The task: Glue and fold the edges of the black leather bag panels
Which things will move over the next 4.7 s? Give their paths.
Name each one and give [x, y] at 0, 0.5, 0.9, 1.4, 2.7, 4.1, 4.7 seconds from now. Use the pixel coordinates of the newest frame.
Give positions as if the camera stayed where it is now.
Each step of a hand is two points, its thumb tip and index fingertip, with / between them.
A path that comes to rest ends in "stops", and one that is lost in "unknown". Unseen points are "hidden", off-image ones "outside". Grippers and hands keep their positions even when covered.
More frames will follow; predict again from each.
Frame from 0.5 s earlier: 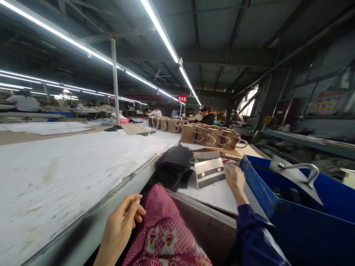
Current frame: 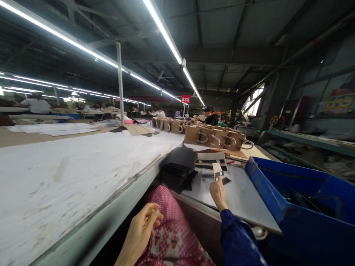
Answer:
beige-backed bag panel with black strips: [218, 172] [170, 214] [159, 232] [159, 231] [161, 231] [181, 216] [177, 224]
black leather sheet: hidden hidden [176, 158] [180, 153] [213, 201] [181, 250] [177, 249]
left hand: [159, 208]/[160, 210] [156, 210]/[158, 204] [148, 219]/[151, 216] [148, 220]/[152, 217] [146, 217]/[148, 213] [152, 236]/[153, 210] [162, 242]/[163, 213]
right hand: [209, 180]/[213, 177] [150, 247]/[146, 221] [178, 166]/[179, 159] [186, 163]/[187, 160] [215, 182]/[216, 179] [177, 231]/[165, 224] [184, 231]/[169, 220]

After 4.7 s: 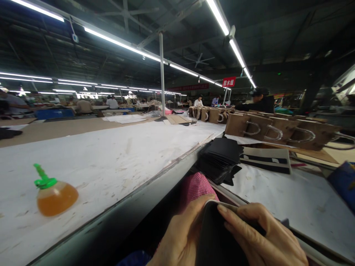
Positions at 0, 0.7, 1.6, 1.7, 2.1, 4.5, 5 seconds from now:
beige-backed bag panel with black strips: [233, 214] hidden [219, 223] [218, 224] [217, 231] [205, 232] [194, 206]
black leather sheet: [233, 238] [232, 243] [217, 244] [216, 245] [219, 250] [214, 249] [194, 220]
left hand: [214, 224]/[212, 198] [203, 220]/[205, 201] [192, 208]/[198, 208] [188, 209]/[194, 205] [193, 218]/[201, 214] unknown
right hand: [235, 223]/[222, 206] [234, 224]/[222, 207] [228, 217]/[225, 209] [231, 217]/[231, 215] [230, 217]/[231, 221] [235, 209]/[226, 208] [269, 223]/[258, 213]

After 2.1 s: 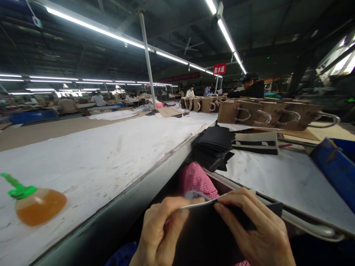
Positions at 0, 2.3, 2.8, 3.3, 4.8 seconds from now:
beige-backed bag panel with black strips: [208, 218] [197, 219] [187, 195] [182, 197] [211, 208]
black leather sheet: [210, 236] [207, 234] [187, 209] [190, 213] [228, 219]
right hand: [221, 203]/[221, 207] [226, 193]/[218, 194] [258, 202]/[249, 194] [256, 188]/[247, 185] [256, 195]/[255, 208]

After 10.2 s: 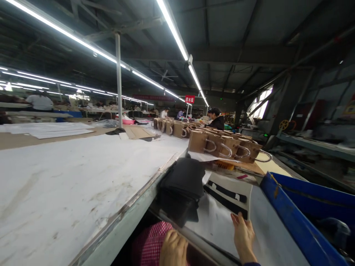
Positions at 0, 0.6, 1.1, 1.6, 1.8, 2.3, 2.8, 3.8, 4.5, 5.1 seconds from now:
beige-backed bag panel with black strips: [227, 195] outside outside outside outside outside outside hidden hidden hidden
black leather sheet: hidden hidden [183, 181] [180, 178] [193, 172] [263, 259] [255, 265] hidden hidden hidden
left hand: [181, 240]/[187, 247] [194, 253]/[200, 260] outside outside outside outside outside unknown

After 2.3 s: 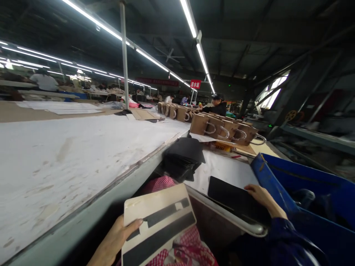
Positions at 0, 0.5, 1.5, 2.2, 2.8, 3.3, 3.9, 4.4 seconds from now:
beige-backed bag panel with black strips: [158, 222] [158, 221] [183, 211] [186, 224] hidden hidden [171, 239] [170, 244]
black leather sheet: [237, 201] [232, 205] [194, 248] [188, 259] [186, 260] outside outside outside
left hand: [146, 217]/[146, 215] [141, 213]/[143, 210] [167, 228]/[164, 198] [173, 240]/[177, 206] [163, 242]/[168, 208] [155, 230]/[162, 214] [156, 231]/[168, 222] [147, 245]/[157, 228]
right hand: [239, 184]/[240, 183] [220, 185]/[222, 185] [184, 218]/[172, 216] [191, 220]/[175, 220] [185, 219]/[172, 215] [179, 228]/[165, 221] [178, 231]/[175, 215] [188, 218]/[187, 216]

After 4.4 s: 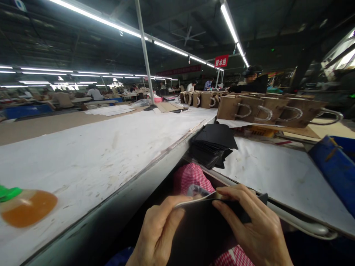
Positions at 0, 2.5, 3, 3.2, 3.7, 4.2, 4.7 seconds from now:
beige-backed bag panel with black strips: [202, 211] [189, 189] [213, 190] [218, 193] [202, 200] [202, 210] [204, 216]
black leather sheet: [205, 233] [183, 207] [214, 212] [216, 213] [208, 204] [209, 213] [211, 221]
right hand: [219, 195]/[217, 194] [244, 198]/[230, 192] [269, 201]/[260, 194] unknown

